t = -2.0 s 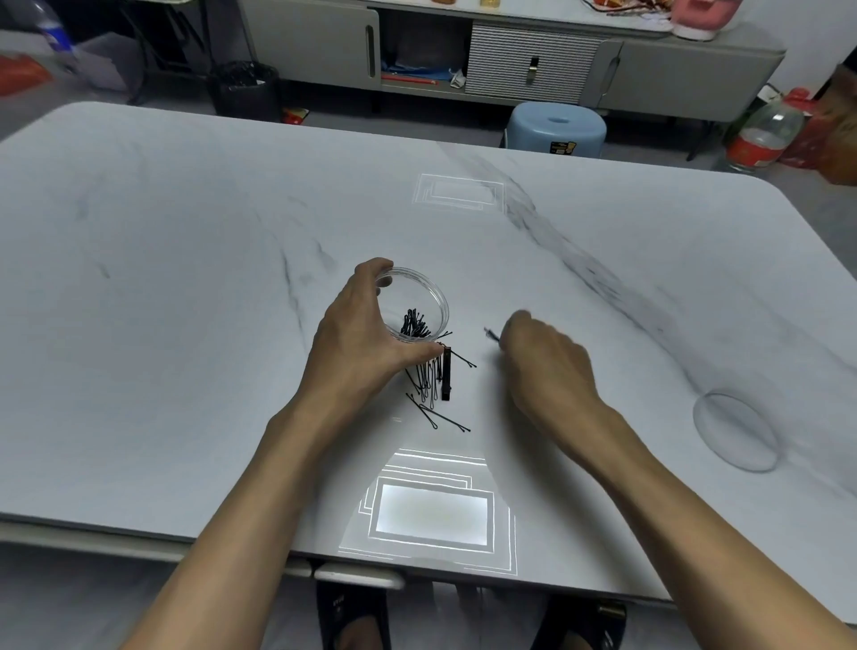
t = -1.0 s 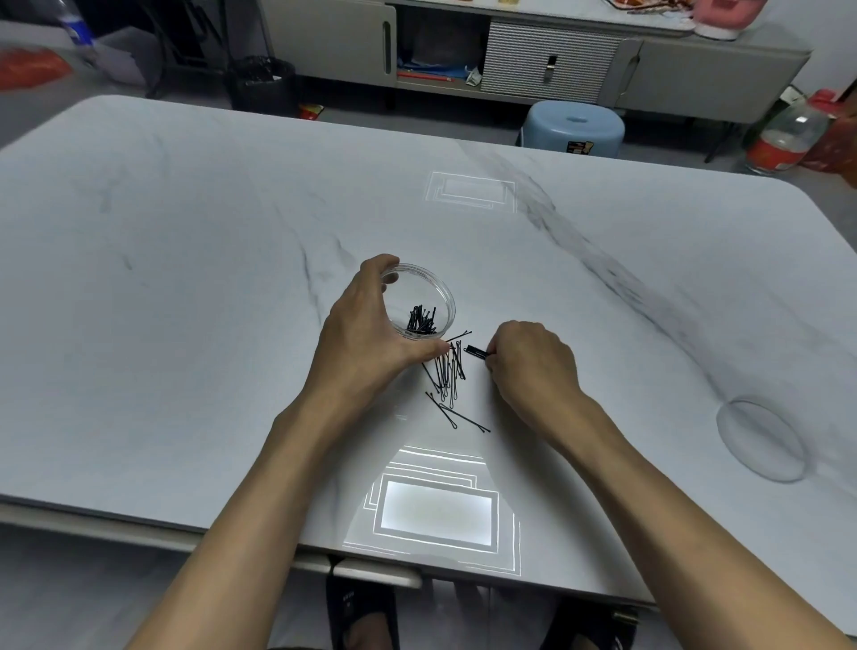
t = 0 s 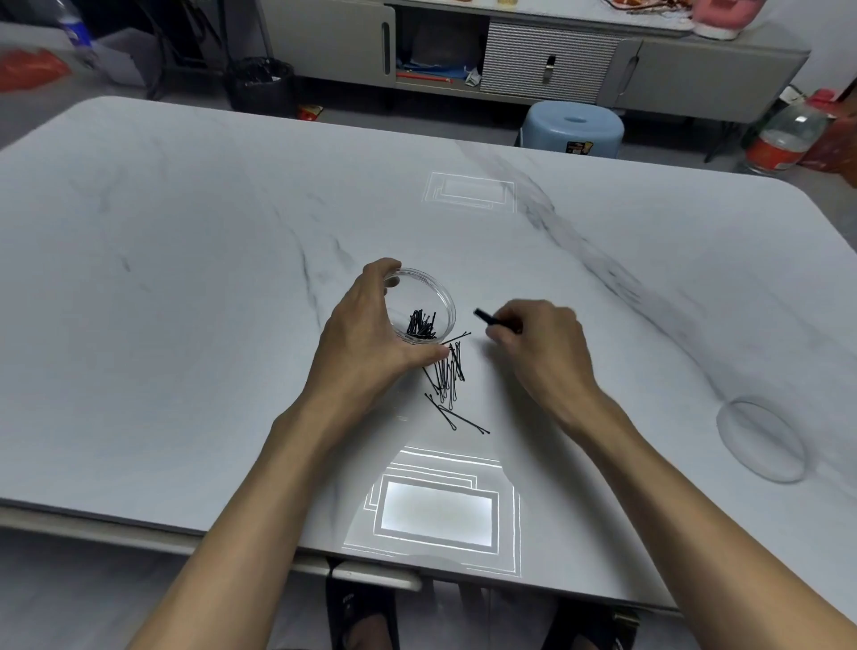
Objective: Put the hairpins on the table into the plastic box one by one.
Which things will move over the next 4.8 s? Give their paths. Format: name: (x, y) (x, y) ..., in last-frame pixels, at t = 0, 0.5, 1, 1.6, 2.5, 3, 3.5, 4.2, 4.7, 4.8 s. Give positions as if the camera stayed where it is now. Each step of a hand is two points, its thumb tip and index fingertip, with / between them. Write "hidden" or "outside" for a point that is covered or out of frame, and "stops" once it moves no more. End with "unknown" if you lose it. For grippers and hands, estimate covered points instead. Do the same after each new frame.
clear round plastic box: (418, 308) (421, 318) (385, 308) (398, 309) (447, 325) (435, 318) (435, 320) (395, 304) stops
wide black hair clip: (493, 320) (417, 328) (374, 319) (387, 319) (439, 334) (425, 327) (424, 329) (386, 315) stops
small bunch of black hairpins: hidden hidden hidden (470, 348) (503, 370) (502, 363) (496, 285) hidden hidden hidden
thin black hairpin: hidden hidden hidden (467, 378) (467, 378) (467, 378) (467, 378) (460, 383) (461, 374) (474, 321)
left hand: (449, 351)/(401, 262) (451, 361)/(406, 271) (419, 351)/(369, 266) (432, 353)/(382, 265) (476, 375)/(438, 279) (464, 364)/(422, 273) (465, 369)/(424, 276) (427, 344)/(373, 260) (428, 346)/(375, 262) (433, 349)/(380, 263)
right hand: (496, 328)/(493, 328) (458, 298)/(447, 285) (457, 338)/(449, 336) (514, 352)/(493, 341) (475, 305)/(463, 297) (541, 372)/(532, 373) (513, 305)/(505, 307) (466, 385)/(447, 366) (485, 356)/(479, 364) (493, 326)/(490, 332)

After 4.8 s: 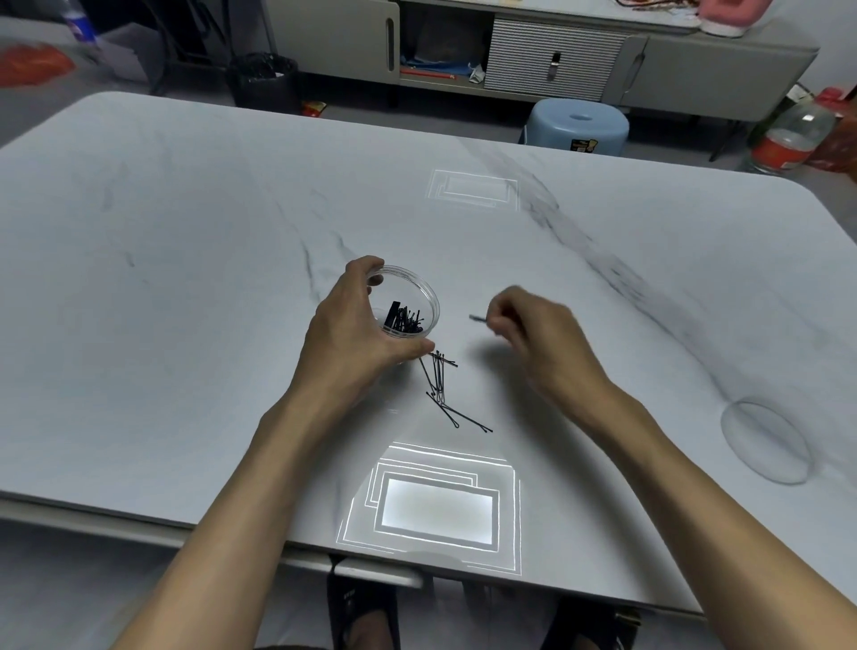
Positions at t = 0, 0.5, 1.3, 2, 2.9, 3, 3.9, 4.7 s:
clear round plastic box: (402, 304) (403, 310) (395, 302) (431, 322) (396, 302) (397, 304) (385, 299) (371, 294)
wide black hair clip: (392, 315) (395, 321) (384, 313) (419, 330) (385, 312) (386, 315) (372, 310) hidden
thin black hairpin: (443, 359) (443, 359) (469, 342) (445, 302) hidden hidden hidden hidden
pair of black hairpins: (439, 377) (439, 377) (439, 377) (439, 377) (460, 358) (458, 361) hidden hidden
thin black hairpin: (467, 418) (467, 418) (467, 418) (467, 418) (467, 418) (467, 418) (452, 409) (428, 344)
thin black hairpin: (443, 410) (443, 410) (443, 410) (443, 410) (443, 410) (443, 410) (443, 410) (435, 361)
left hand: (436, 347)/(383, 260) (437, 355)/(389, 266) (426, 344)/(376, 258) (460, 370)/(423, 276) (428, 343)/(374, 259) (428, 345)/(376, 260) (416, 340)/(361, 257) (405, 328)/(342, 253)
right hand: (497, 324)/(493, 330) (473, 301)/(462, 298) (510, 357)/(494, 352) (460, 302)/(454, 304) (490, 360)/(482, 357) (504, 361)/(484, 355) (445, 422)/(474, 398) (460, 356)/(448, 363)

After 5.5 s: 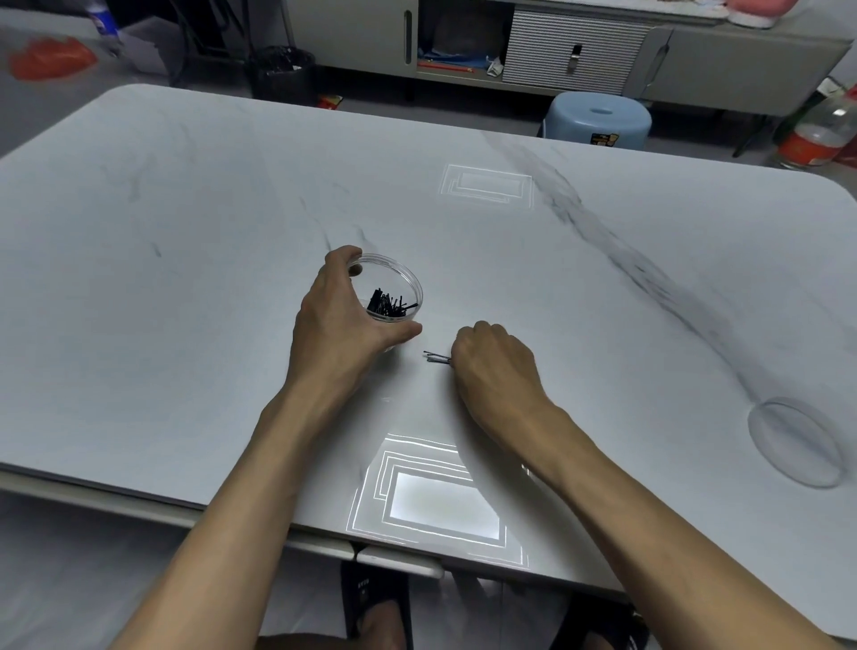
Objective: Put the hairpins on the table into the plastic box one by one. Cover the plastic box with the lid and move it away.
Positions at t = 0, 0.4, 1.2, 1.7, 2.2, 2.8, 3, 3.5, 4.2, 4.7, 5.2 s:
clear round plastic box: (386, 290) (428, 306) (580, 335) (657, 359) (675, 355) (667, 377) (666, 376) (664, 375) (666, 374) (651, 380) (655, 375)
translucent round lid: (795, 444) (795, 444) (795, 444) (786, 402) (753, 336) (715, 375) (715, 374) (707, 369) (717, 366) (716, 382) (718, 375)
thin black hairpin: (439, 358) (475, 277) hidden hidden hidden hidden hidden hidden hidden hidden hidden
thin black hairpin: (439, 360) (476, 280) hidden hidden hidden hidden hidden hidden hidden hidden hidden
thin black hairpin: (437, 354) (479, 272) hidden hidden hidden hidden hidden hidden hidden hidden hidden
left hand: (420, 326)/(360, 248) (461, 356)/(421, 264) (610, 395)/(568, 289) (687, 422)/(649, 317) (707, 401)/(671, 320) (690, 427)/(684, 337) (694, 428)/(679, 330) (689, 444)/(683, 337) (679, 441)/(674, 328) (662, 439)/(651, 347) (679, 434)/(658, 331)
right hand: (486, 354)/(468, 353) (493, 284)/(488, 287) (700, 430)/(744, 373) (743, 400)/(745, 354) (736, 375)/(732, 293) (702, 420)/(664, 315) (702, 423)/(660, 315) (676, 403)/(667, 335) (682, 403)/(659, 314) (716, 439)/(652, 339) (696, 338)/(662, 324)

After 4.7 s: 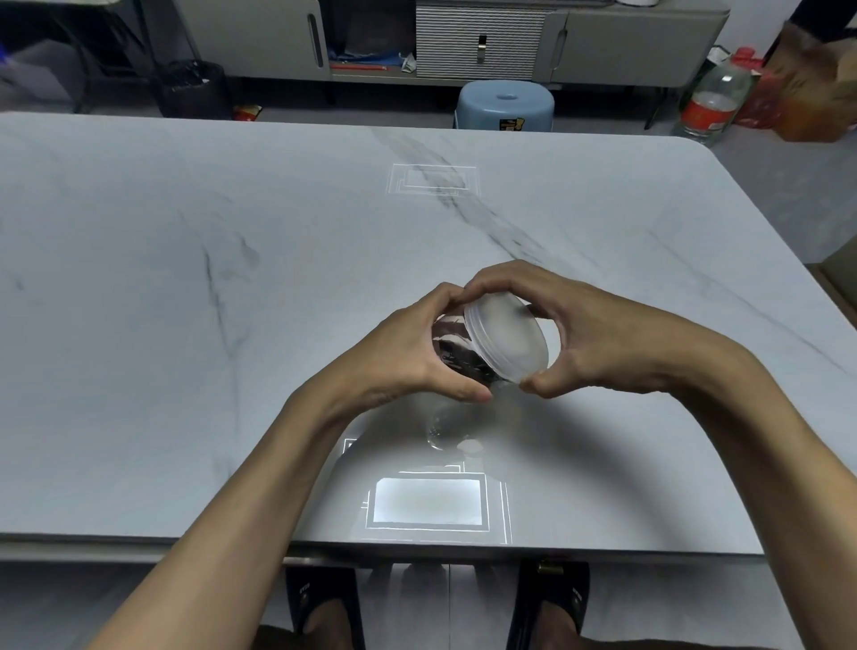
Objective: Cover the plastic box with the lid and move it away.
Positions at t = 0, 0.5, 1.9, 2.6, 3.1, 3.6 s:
clear round plastic box: (478, 343) (483, 338) (474, 326) (533, 331) (803, 423) outside
translucent round lid: (508, 335) (510, 328) (494, 312) (560, 308) (847, 400) outside
left hand: (485, 396)/(482, 313) (504, 389)/(485, 296) (493, 375)/(471, 289) (554, 388)/(507, 271) (578, 479)/(544, 386) (578, 477)/(547, 389)
right hand: (533, 388)/(464, 304) (482, 297)/(492, 289) (466, 329)/(468, 261) (524, 336)/(571, 254) (801, 426)/(855, 347) outside

